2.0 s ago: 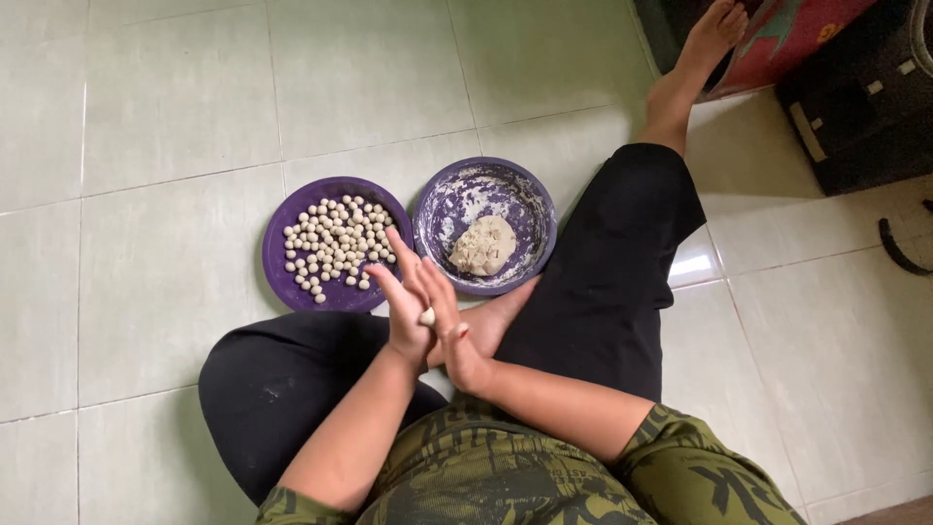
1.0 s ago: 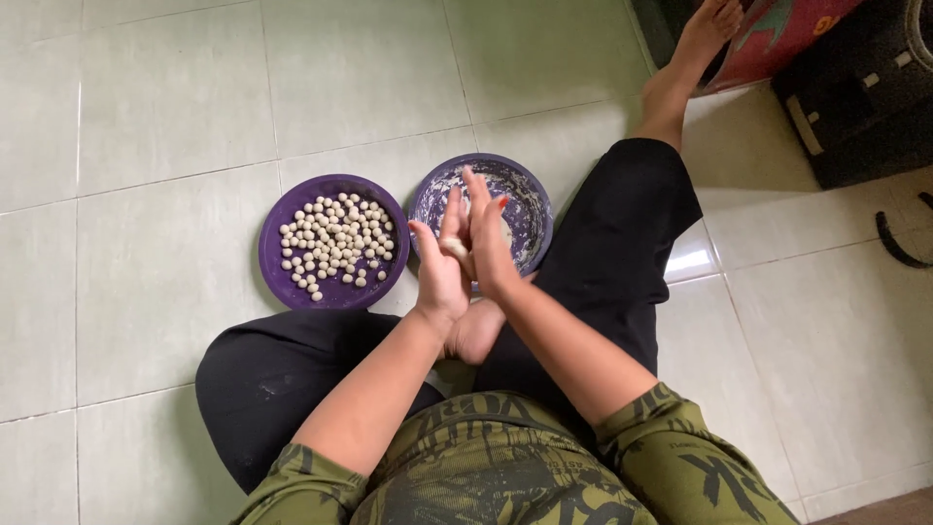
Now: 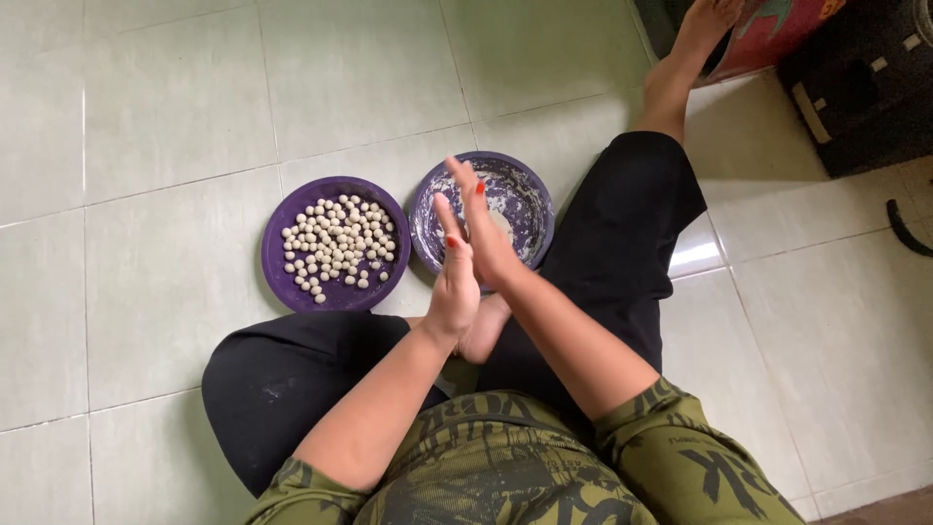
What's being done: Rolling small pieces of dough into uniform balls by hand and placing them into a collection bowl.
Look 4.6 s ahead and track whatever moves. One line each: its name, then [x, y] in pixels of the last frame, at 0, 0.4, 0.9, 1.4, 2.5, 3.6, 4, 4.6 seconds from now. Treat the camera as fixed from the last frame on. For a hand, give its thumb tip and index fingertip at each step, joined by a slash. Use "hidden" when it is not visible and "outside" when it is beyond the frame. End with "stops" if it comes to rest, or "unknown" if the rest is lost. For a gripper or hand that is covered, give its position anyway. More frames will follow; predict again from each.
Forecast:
rolled dough strip: [463, 254] [468, 257] [469, 261] [447, 270] [445, 276] hidden hidden hidden
left hand: [445, 230]/[450, 197] [444, 226]/[472, 200] [399, 256]/[421, 203] [391, 249]/[425, 207] [457, 251]/[461, 260] [475, 228]/[467, 217] [406, 217]/[456, 208] [408, 247]/[431, 219]
right hand: [479, 183]/[443, 159] [479, 191]/[449, 161] [502, 202]/[474, 155] [483, 222]/[460, 179] [463, 263]/[455, 242] [508, 214]/[511, 208] [437, 263]/[437, 259] [456, 282]/[419, 236]

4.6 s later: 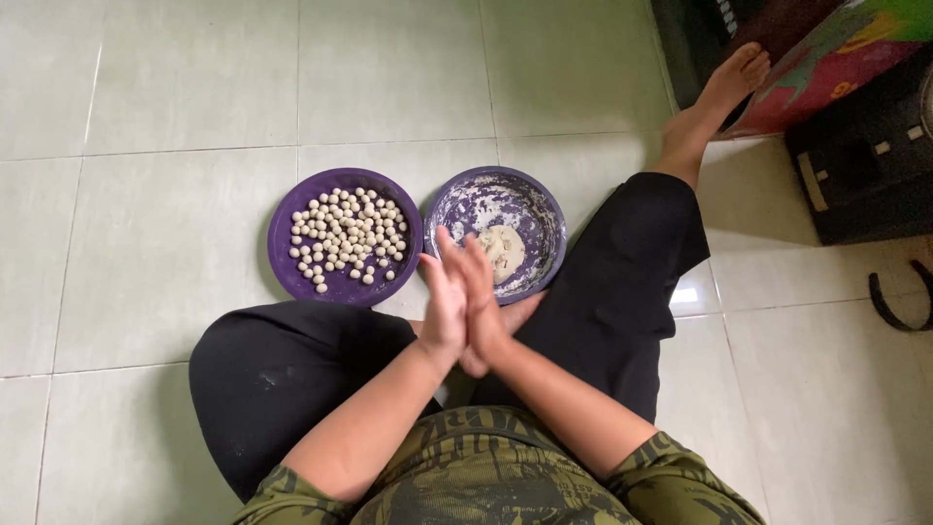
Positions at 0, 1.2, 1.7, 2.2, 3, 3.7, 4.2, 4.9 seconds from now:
large dough lump: [501, 252] [501, 252] [501, 252] [501, 252] [501, 252] [481, 252] [486, 251] [498, 247]
left hand: [424, 255]/[448, 232] [436, 258]/[468, 246] [441, 266]/[475, 259] [450, 270]/[487, 264] [442, 268]/[486, 267] [423, 255]/[448, 267] [428, 276]/[430, 269] [443, 283]/[446, 282]
right hand: [479, 297]/[444, 247] [507, 277]/[486, 232] [516, 272]/[487, 226] [528, 274]/[498, 217] [499, 298]/[479, 238] [477, 261]/[478, 232] [482, 273]/[485, 264] [470, 287]/[462, 286]

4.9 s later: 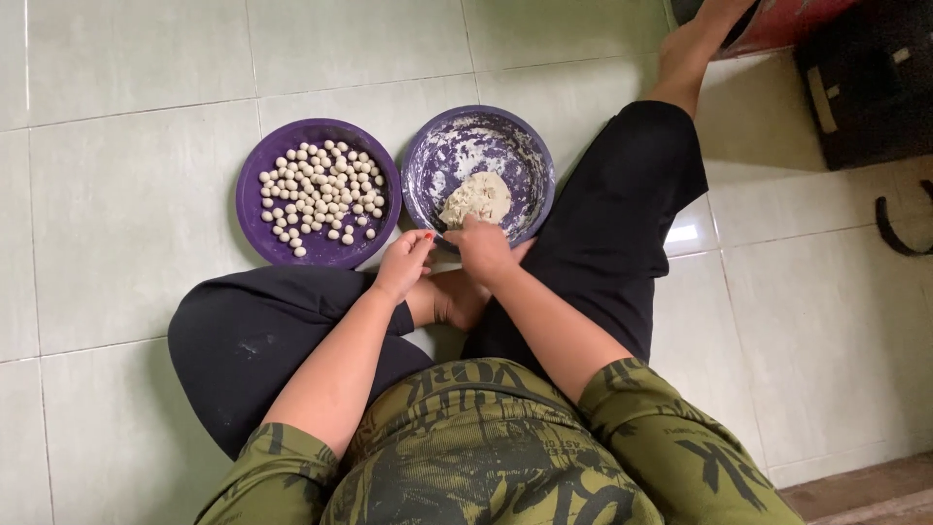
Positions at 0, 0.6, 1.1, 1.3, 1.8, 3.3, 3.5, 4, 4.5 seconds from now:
small dough piece: hidden hidden [451, 245] [444, 239] [477, 211] [516, 164] [509, 181] hidden hidden
left hand: [432, 238]/[435, 237] [431, 240]/[435, 236] [446, 248]/[448, 255] [443, 243]/[447, 246] [469, 212]/[471, 221] [478, 183]/[476, 184] [474, 199]/[471, 180] [435, 168]/[482, 163] [428, 182]/[459, 186]
right hand: [461, 240]/[452, 240] [470, 240]/[460, 235] [451, 249]/[442, 225] [447, 248]/[446, 235] [470, 219]/[471, 207] [523, 165]/[520, 155] [509, 183]/[509, 171] [464, 212]/[463, 210] [488, 247]/[445, 187]

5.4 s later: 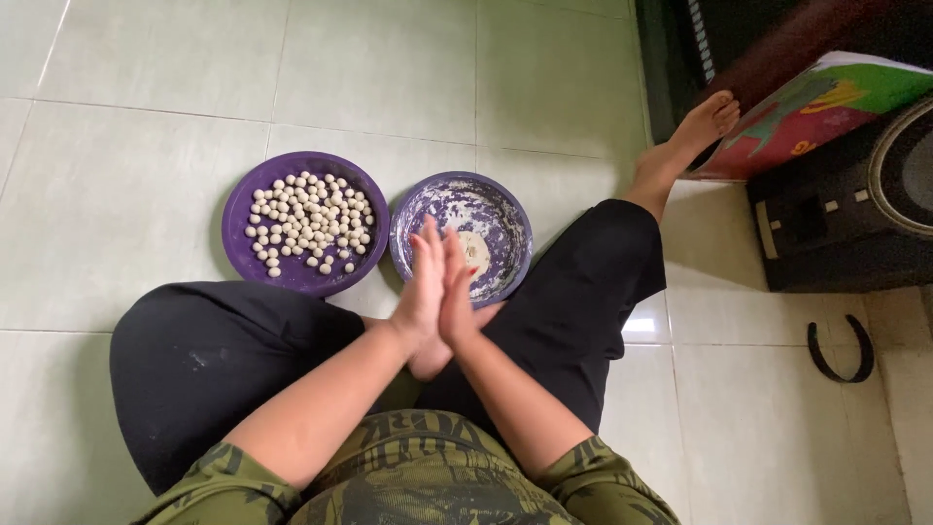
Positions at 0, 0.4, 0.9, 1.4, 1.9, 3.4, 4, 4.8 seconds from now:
large dough lump: [471, 255] [471, 255] [471, 255] [471, 255] [471, 255] [471, 255] [471, 255] [454, 265]
left hand: [415, 238]/[440, 239] [415, 239]/[438, 236] [418, 246]/[439, 235] [417, 245]/[439, 228] [413, 254]/[436, 230] [387, 253]/[417, 215] [394, 257]/[424, 230] [345, 238]/[373, 254]
right hand: [479, 272]/[453, 227] [481, 279]/[457, 227] [490, 275]/[472, 221] [497, 280]/[478, 221] [492, 294]/[476, 225] [479, 288]/[461, 232] [472, 276]/[460, 221] [470, 255]/[471, 241]

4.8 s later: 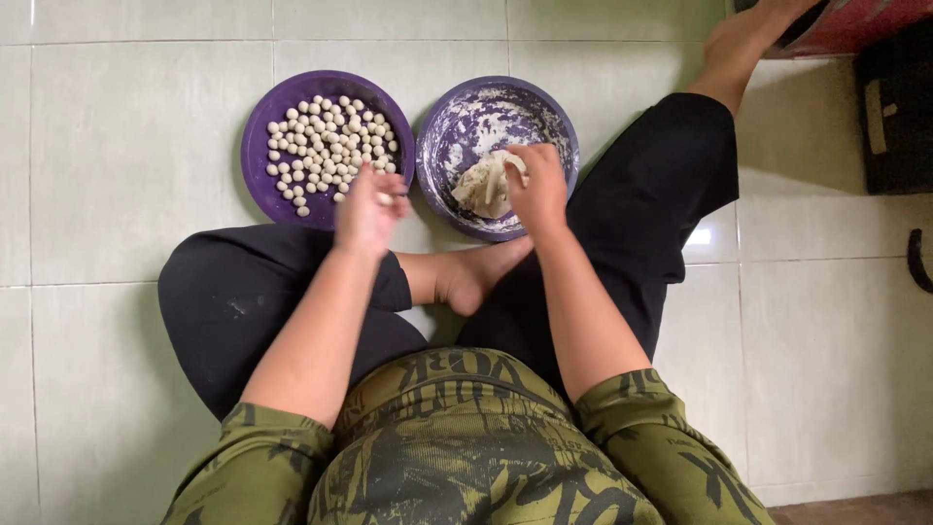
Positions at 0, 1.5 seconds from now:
left hand: [364, 160]/[396, 175] [466, 201]/[464, 208]
right hand: [504, 167]/[505, 150] [469, 213]/[470, 200]

